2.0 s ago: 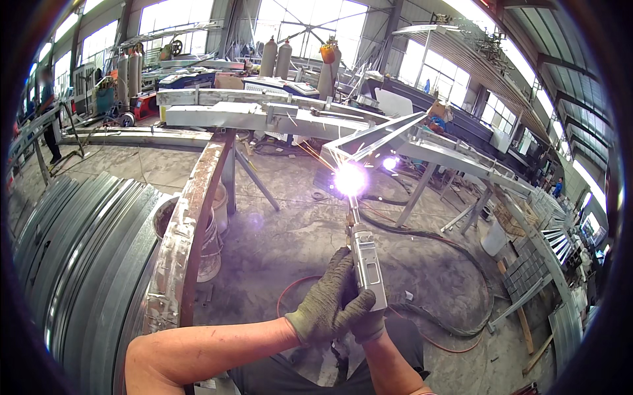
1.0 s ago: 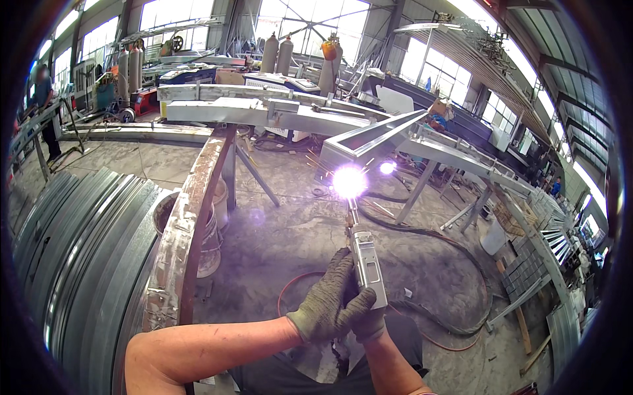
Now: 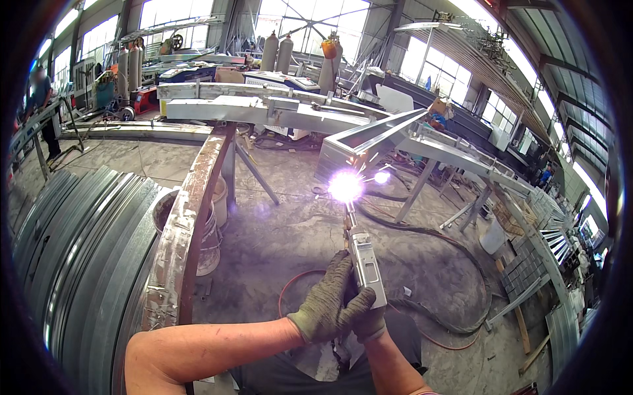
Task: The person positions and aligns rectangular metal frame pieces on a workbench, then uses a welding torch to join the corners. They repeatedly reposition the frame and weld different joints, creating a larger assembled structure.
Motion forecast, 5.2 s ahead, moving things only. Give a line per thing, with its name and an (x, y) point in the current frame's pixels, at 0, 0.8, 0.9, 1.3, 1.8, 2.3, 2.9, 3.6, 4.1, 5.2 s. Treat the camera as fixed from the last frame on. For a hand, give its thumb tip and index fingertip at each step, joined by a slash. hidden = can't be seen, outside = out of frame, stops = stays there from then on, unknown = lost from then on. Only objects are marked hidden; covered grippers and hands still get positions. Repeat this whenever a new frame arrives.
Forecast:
handheld welding torch: (364, 260) (363, 262) (364, 262) (345, 272) (382, 264) (488, 262) (572, 211) (569, 251) (498, 269) (491, 200)
long narrow rectangular metal frame: (380, 132) (380, 132) (380, 132) (380, 132) (380, 132) (380, 132) (380, 132) (380, 132) (416, 111) (401, 126)
left hand: (370, 293)/(358, 253) (372, 295)/(361, 260) (372, 295)/(361, 259) (353, 294)/(344, 277) (310, 314)/(305, 297) (434, 374)/(406, 363) (450, 288)/(421, 269) (424, 208)/(406, 203) (404, 145)/(382, 130) (398, 136)/(383, 135)
right hand: (358, 282)/(349, 272) (347, 288)/(349, 276) (345, 289)/(347, 278) (329, 299)/(335, 291) (369, 282)/(371, 277) (476, 274)/(477, 278) (567, 220)/(567, 219) (570, 258)/(570, 262) (494, 270)/(493, 286) (485, 194)/(486, 206)

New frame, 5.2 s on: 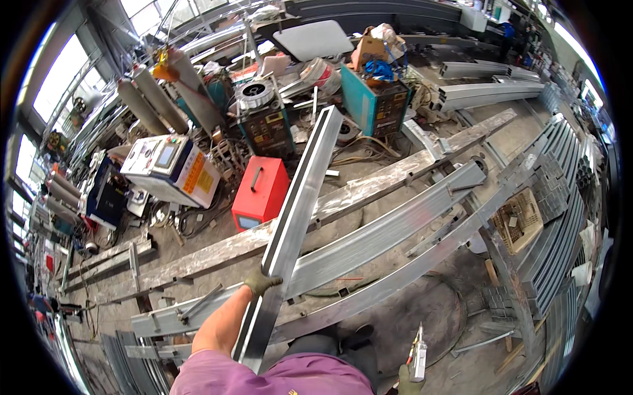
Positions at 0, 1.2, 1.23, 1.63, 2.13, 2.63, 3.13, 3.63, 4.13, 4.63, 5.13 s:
handheld welding torch: (418, 357) (415, 352) (416, 352) (415, 343) (425, 351) (426, 363) (419, 374) (411, 375) (414, 371) (426, 360) (446, 362)
long narrow rectangular metal frame: (289, 232) (281, 223) (282, 222) (295, 232) (323, 261) (358, 289) (344, 298) (361, 290) (354, 281) (347, 272) (340, 262)
left hand: (282, 281)/(268, 266) (271, 292)/(249, 259) (272, 293)/(249, 259) (277, 321)/(253, 282) (298, 329)/(279, 291) (299, 328)/(303, 285) (281, 299)/(304, 268) (283, 287)/(313, 255) (290, 261)/(300, 258) (304, 260)/(307, 246) (441, 287)/(443, 265)
right hand: (401, 366)/(406, 365) (401, 364)/(405, 363) (401, 364)/(405, 363) (402, 356)/(408, 353) (409, 360)/(410, 362) (411, 369)/(414, 368) (404, 379)/(409, 378) (397, 380)/(403, 379) (400, 377)/(406, 375) (414, 367)/(420, 365) (438, 369)/(440, 365)

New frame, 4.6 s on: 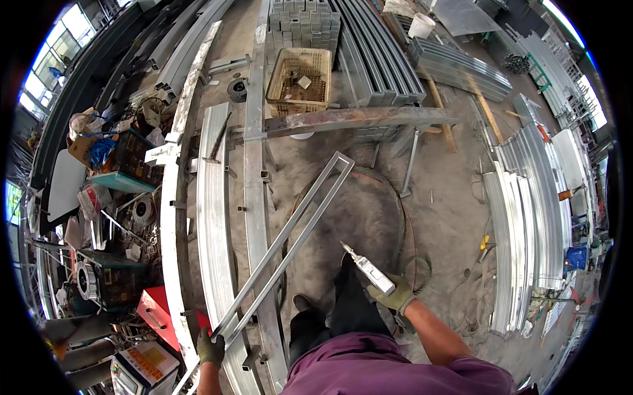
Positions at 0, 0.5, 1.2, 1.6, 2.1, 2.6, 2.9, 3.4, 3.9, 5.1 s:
handheld welding torch: (372, 272) (392, 243) (419, 190) (396, 173) (369, 201) (342, 244) (352, 251) (319, 295) (375, 244) (435, 158)
long narrow rectangular metal frame: (269, 272) (260, 271) (257, 276) (266, 283) (270, 275) stops
hammer with a metal tube handle: outside outside outside outside outside outside outside outside (183, 389) (400, 129)
left hand: (218, 338)/(207, 328) (293, 228)/(270, 215) (305, 212)/(289, 214) (311, 209)/(296, 205) (305, 267)/(291, 261) outside outside outside (199, 389)/(204, 389) (409, 192)/(407, 180)
right hand: (370, 290)/(374, 279) (394, 258)/(393, 249) (416, 206)/(417, 200) (396, 194)/(393, 186) (374, 219)/(368, 208) (349, 265)/(343, 250) (357, 276)/(353, 261) (332, 311)/(322, 298) (379, 263)/(374, 247) (414, 167)/(417, 165)

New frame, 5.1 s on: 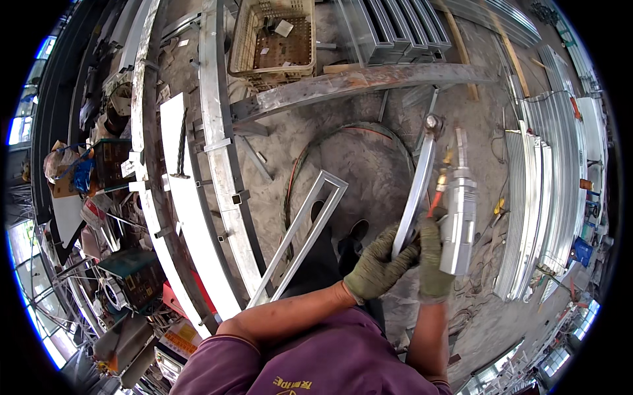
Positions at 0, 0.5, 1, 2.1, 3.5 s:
handheld welding torch: (459, 212) (429, 194) (449, 206) (316, 234) (342, 245)
hammer with a metal tube handle: (416, 188) (394, 175) (470, 228) (470, 264) (423, 227)
left hand: (413, 253)/(416, 227) (406, 240)/(400, 203) (438, 233)/(423, 204) (327, 289)/(328, 249) (363, 279)/(358, 264)
right hand: (427, 224)/(433, 212) (406, 242)/(417, 221) (425, 181)/(440, 173) (469, 173)/(461, 180) (398, 201)/(397, 208)

